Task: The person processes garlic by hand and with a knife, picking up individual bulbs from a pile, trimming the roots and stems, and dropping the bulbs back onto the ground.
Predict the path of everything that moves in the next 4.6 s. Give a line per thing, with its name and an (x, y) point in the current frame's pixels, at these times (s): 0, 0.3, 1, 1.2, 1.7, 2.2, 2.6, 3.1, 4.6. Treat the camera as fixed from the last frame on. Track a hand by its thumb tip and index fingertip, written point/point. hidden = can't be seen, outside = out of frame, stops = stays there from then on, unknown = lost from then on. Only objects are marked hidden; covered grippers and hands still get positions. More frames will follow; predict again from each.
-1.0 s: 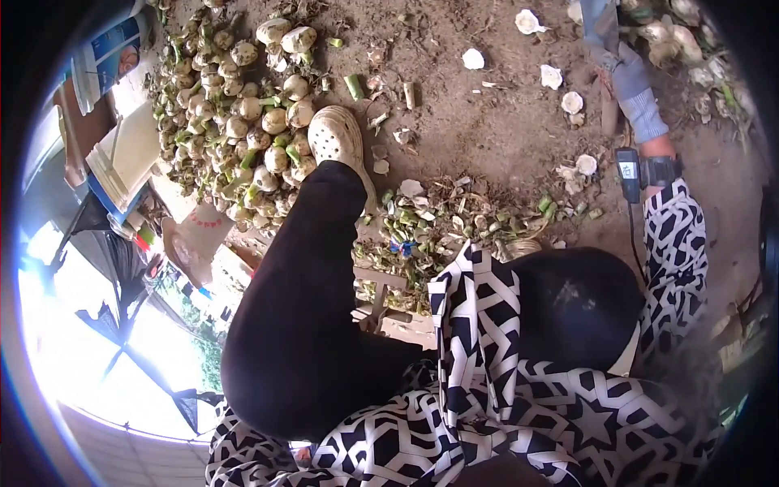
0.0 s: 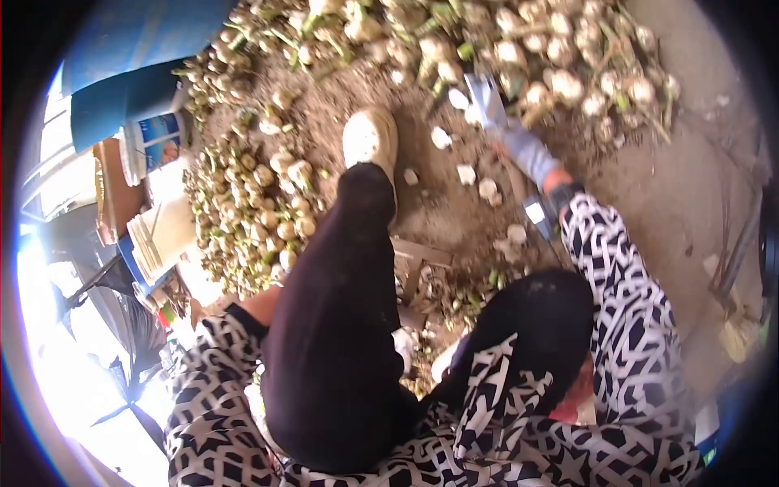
cleaver knife with wooden handle: (483, 103) (489, 115) (486, 127) (453, 108) (244, 75) (282, 70) (196, 87) (259, 14) hidden
left hand: (331, 263)/(332, 249) (331, 284)/(335, 272) (268, 118)/(265, 99) (259, 173)/(262, 157) (226, 156)/(228, 148) (224, 136)/(226, 132) (200, 118)/(193, 99) (184, 102)/(179, 108) (256, 85)/(259, 72)
right hand: (483, 130)/(481, 130) (485, 136)/(483, 137) (479, 149)/(485, 157) (457, 139)/(472, 144) (249, 109)/(266, 101) (279, 92)/(292, 88) (197, 105)/(202, 107) (258, 37)/(266, 36) (500, 480)/(511, 479)

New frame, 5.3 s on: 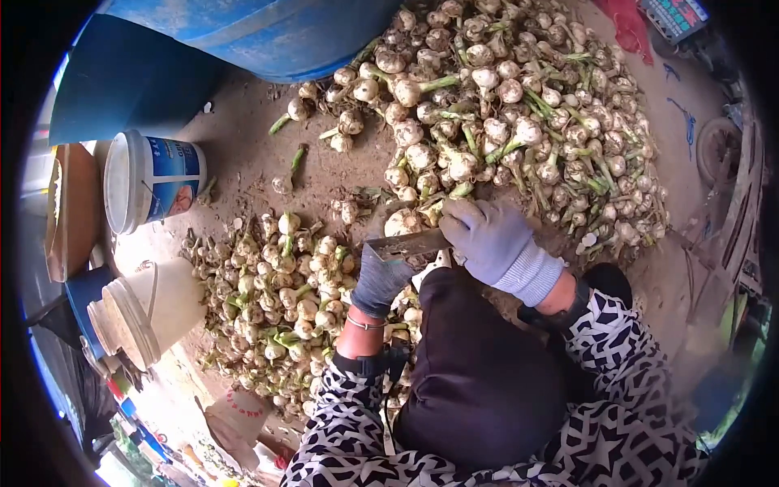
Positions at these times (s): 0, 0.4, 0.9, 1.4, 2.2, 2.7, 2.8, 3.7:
cleaver knife with wooden handle: (410, 245) (426, 232) (443, 218) (484, 219) (406, 230) (447, 201) (443, 203) (476, 207)
large garlic bulb: (403, 225) (414, 254) (401, 260) hidden hidden hidden hidden hidden
small garlic bulb: hidden (426, 214) (426, 214) (426, 214) (402, 219) (412, 241) (404, 245) hidden
left hand: (434, 256)/(405, 210) (433, 280)/(423, 245) (424, 273)/(411, 236) (392, 234)/(373, 217) (413, 237)/(408, 228) (421, 251)/(417, 216) (411, 255)/(414, 225) (446, 212)/(439, 202)
right hand: (459, 233)/(458, 227) (461, 233)/(457, 222) (441, 247)/(448, 244) (485, 237)/(496, 238) (442, 226)/(432, 216) (436, 238)/(433, 234) (436, 237)/(434, 231) (491, 227)/(495, 219)

